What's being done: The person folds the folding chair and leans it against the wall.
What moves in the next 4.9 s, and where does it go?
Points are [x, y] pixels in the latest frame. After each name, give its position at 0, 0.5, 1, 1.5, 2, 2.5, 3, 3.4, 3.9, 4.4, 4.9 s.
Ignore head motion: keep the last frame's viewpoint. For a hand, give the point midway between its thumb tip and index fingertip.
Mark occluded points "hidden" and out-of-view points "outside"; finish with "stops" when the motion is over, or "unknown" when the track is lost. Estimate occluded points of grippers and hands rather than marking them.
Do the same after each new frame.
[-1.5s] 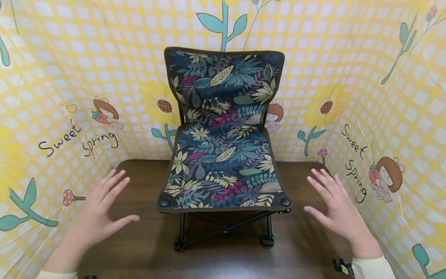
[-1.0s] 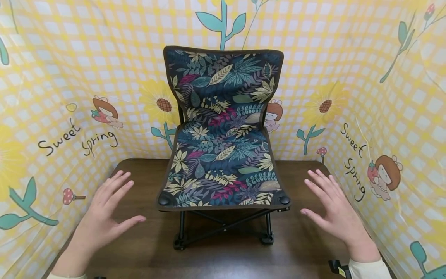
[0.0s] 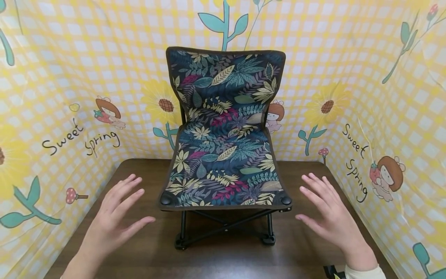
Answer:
left hand: [143, 205] [149, 208] [155, 209] [157, 208] [155, 207] [157, 207] [158, 207] [159, 206] [161, 205] stops
right hand: [291, 201] [285, 205] [282, 207] [277, 208] [274, 207] stops

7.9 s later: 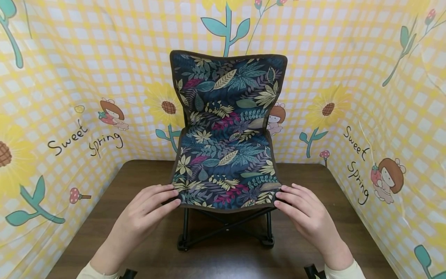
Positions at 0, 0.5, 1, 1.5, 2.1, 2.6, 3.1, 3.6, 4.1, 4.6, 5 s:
left hand: [169, 203] [170, 203] [170, 202] [170, 201] [171, 198] [172, 196] [173, 194] unknown
right hand: [271, 204] [270, 203] [272, 201] [271, 200] [269, 198] [269, 197] [268, 195] [268, 193] [269, 190] stops

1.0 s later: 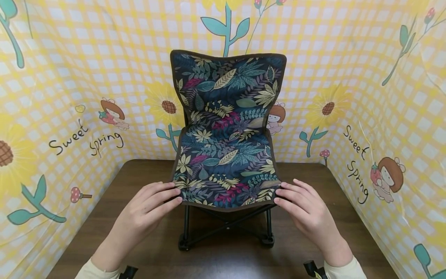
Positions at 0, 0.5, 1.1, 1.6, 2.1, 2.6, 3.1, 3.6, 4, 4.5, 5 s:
leaf-patterned folding chair: [227, 146] [227, 144] [227, 144] [227, 143] [227, 143] [227, 141] [227, 140] [226, 142] [226, 141] [225, 140] [224, 137]
right hand: [271, 199] [270, 198] [269, 197] [268, 195] [268, 194] [267, 192] [268, 189] [269, 188] [267, 187] [266, 184] [264, 180]

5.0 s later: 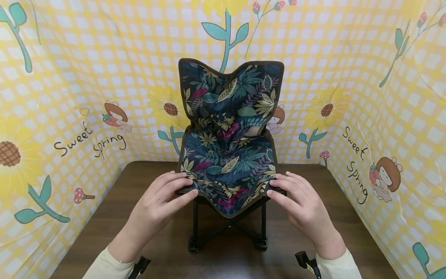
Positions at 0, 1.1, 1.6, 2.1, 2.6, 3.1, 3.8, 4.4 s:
right hand: [266, 191] [261, 189] [261, 187] [262, 191] [264, 193] [261, 189] [260, 186] [256, 183]

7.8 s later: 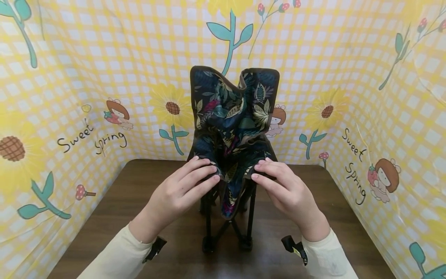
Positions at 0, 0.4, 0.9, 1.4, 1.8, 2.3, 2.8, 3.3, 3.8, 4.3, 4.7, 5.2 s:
left hand: [206, 177] [210, 177] [212, 177] [215, 175] [217, 175] [222, 175] [223, 176] [223, 175] [224, 175] [224, 177] [220, 178] [219, 177]
right hand: [249, 178] [249, 178] [246, 177] [246, 175] [245, 174] [246, 173] [243, 173] [241, 172] unknown

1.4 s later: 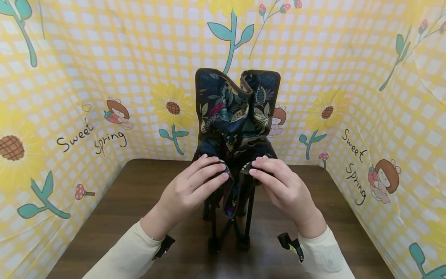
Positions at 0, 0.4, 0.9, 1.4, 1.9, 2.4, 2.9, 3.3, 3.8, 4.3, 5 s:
left hand: [215, 176] [217, 175] [222, 175] [223, 176] [223, 175] [225, 175] [225, 177] [220, 179] [219, 177] [211, 173] [206, 174]

